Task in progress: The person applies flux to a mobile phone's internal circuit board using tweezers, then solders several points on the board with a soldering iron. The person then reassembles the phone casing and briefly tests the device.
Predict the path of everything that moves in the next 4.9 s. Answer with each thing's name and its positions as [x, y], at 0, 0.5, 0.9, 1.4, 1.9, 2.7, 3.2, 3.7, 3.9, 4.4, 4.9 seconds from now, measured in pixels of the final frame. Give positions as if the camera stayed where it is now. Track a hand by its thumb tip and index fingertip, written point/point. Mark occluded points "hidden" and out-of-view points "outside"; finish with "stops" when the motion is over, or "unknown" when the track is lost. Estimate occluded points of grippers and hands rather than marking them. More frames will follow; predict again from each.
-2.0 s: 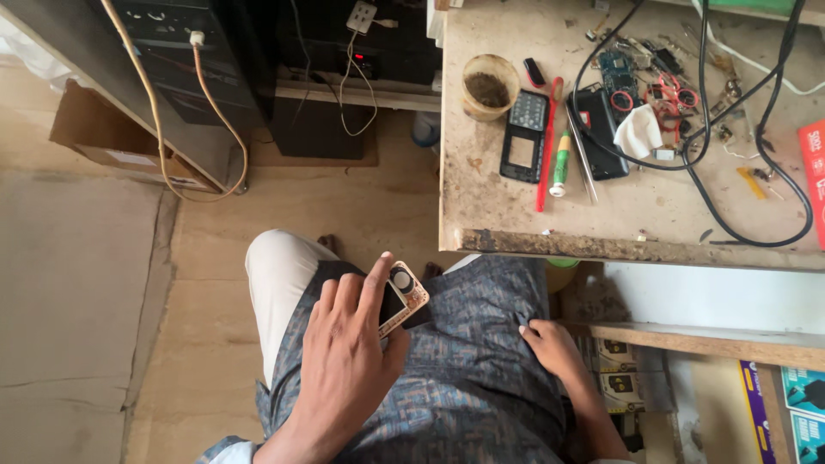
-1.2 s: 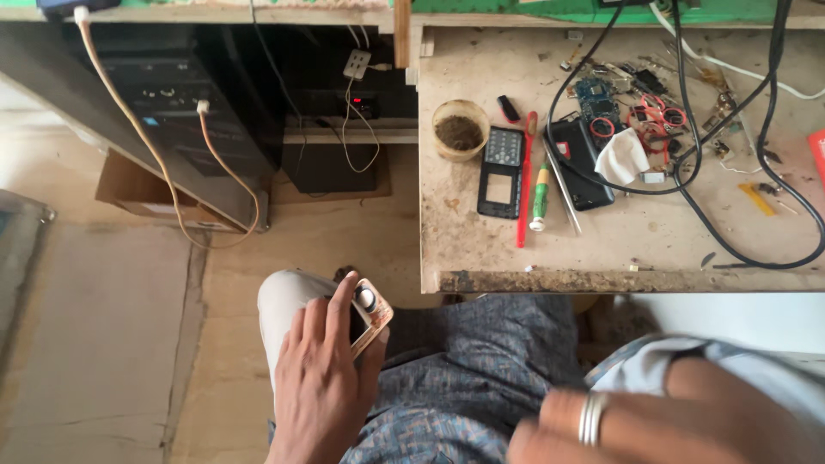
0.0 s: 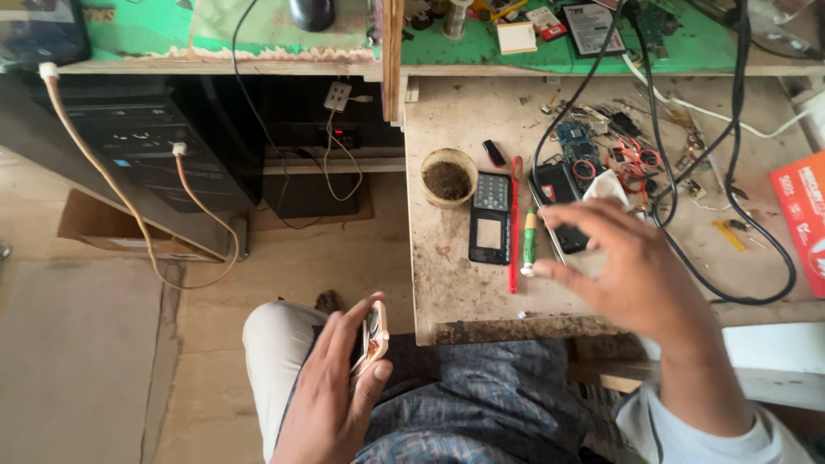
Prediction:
gold phone body with exposed screen and circuit board: [369, 347] [373, 367] [402, 418] [405, 461] [381, 437] [390, 456] outside outside outside outside outside
black phone front cover with keypad: [491, 218] [491, 218] [491, 218] [512, 200] [580, 407] [465, 376] [314, 418] [327, 454] [334, 417] [489, 409] [465, 431]
left hand: [389, 356]/[371, 297] [400, 374]/[366, 309] [429, 435]/[397, 388] outside/[416, 426] [375, 448]/[390, 387] outside/[357, 380] outside/[395, 412] outside/[411, 434] outside/[407, 421] outside/[354, 400] [298, 450]/[362, 399]
right hand: [545, 267]/[551, 215] [561, 226]/[561, 189] [498, 220]/[487, 169] [521, 207]/[519, 173] [607, 418]/[586, 377] [446, 387]/[448, 360] [358, 400]/[311, 393] [379, 412]/[334, 415] [398, 409]/[362, 400] [522, 402]/[473, 397] [492, 449]/[445, 408]

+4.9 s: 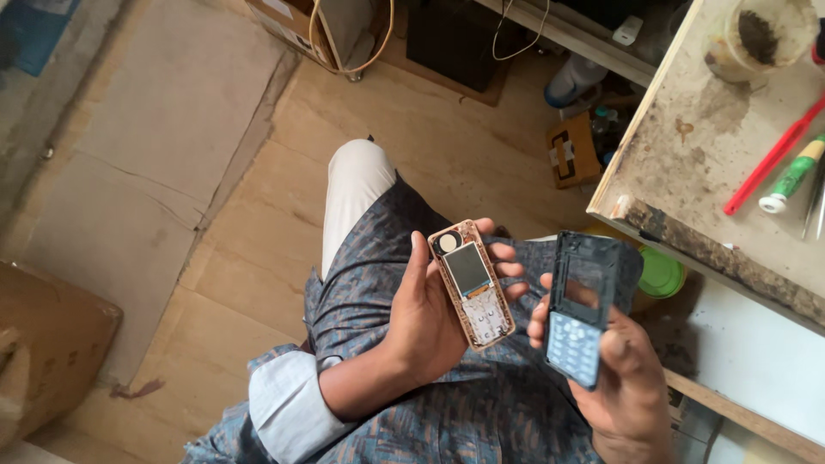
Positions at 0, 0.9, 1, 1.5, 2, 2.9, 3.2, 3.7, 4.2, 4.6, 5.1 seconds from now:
gold phone body with exposed screen and circuit board: [472, 284] [509, 270] [514, 268] [530, 263] [534, 261] [537, 264] [534, 270] [529, 297] [538, 300] [500, 270] [489, 250]
black phone front cover with keypad: [579, 309] [522, 286] [526, 286] [542, 281] [546, 280] [543, 276] [540, 281] [532, 311] [541, 316] [503, 279] [490, 252]
left hand: [413, 233]/[491, 225] [463, 227]/[537, 219] [467, 226]/[540, 221] [481, 222]/[562, 221] [486, 222]/[561, 228] [532, 251]/[567, 234] [538, 264]/[571, 249] [542, 280]/[581, 282] [554, 277]/[589, 283] [501, 219]/[547, 240] [506, 205]/[517, 196]
right hand: [617, 335]/[553, 283] [503, 309]/[552, 265] [507, 307]/[557, 264] [520, 308]/[571, 264] [519, 305]/[574, 262] [523, 299]/[576, 261] [514, 302]/[573, 268] [561, 329]/[556, 314] [571, 323]/[564, 310] [535, 318]/[534, 307] [515, 308]/[525, 280]

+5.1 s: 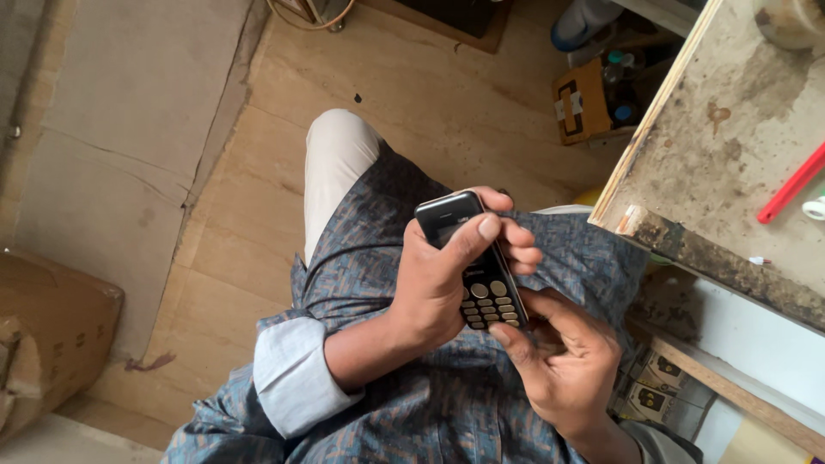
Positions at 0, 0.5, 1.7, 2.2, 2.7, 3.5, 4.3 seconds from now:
gold phone body with exposed screen and circuit board: [472, 263] [477, 261] [473, 270] [498, 279] [514, 286] [500, 287] [479, 290]
black phone front cover with keypad: [473, 263] [480, 259] [484, 265] [507, 275] [528, 275] [557, 270] [637, 299]
left hand: [487, 220]/[502, 203] [412, 188]/[503, 183] [413, 218]/[484, 184] [507, 282]/[498, 185] [533, 294]/[518, 197] [491, 267]/[526, 192] [456, 229]/[511, 231]
right hand: [502, 323]/[514, 289] [518, 322]/[511, 281] [488, 333]/[526, 284] [536, 340]/[544, 299] [561, 334]/[566, 297] [572, 312]/[596, 283] [623, 347]/[647, 294]

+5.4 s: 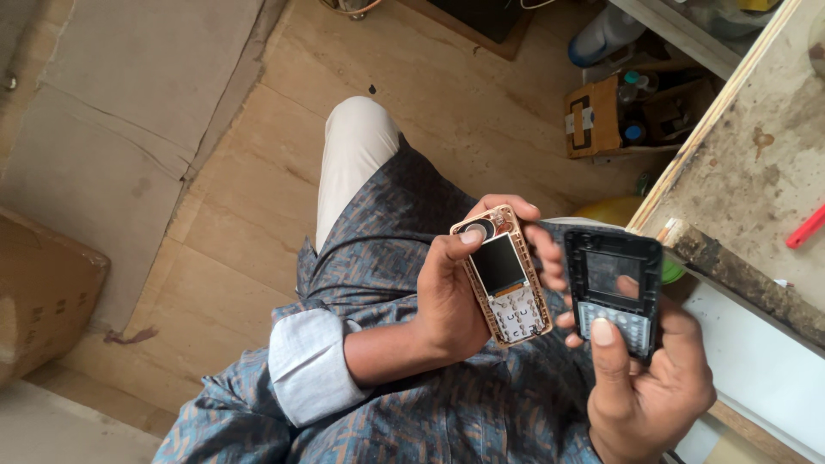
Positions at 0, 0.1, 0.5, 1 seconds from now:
gold phone body with exposed screen and circuit board: [503, 277] [502, 275] [501, 271] [477, 275]
black phone front cover with keypad: [614, 294] [607, 290] [555, 278] [505, 272]
left hand: [474, 231]/[528, 222] [467, 231]/[524, 216] [447, 210]/[524, 210] [441, 211]/[513, 206]
right hand: [601, 317]/[623, 288] [597, 311]/[619, 285] [567, 293]/[584, 274] [494, 305]/[535, 262]

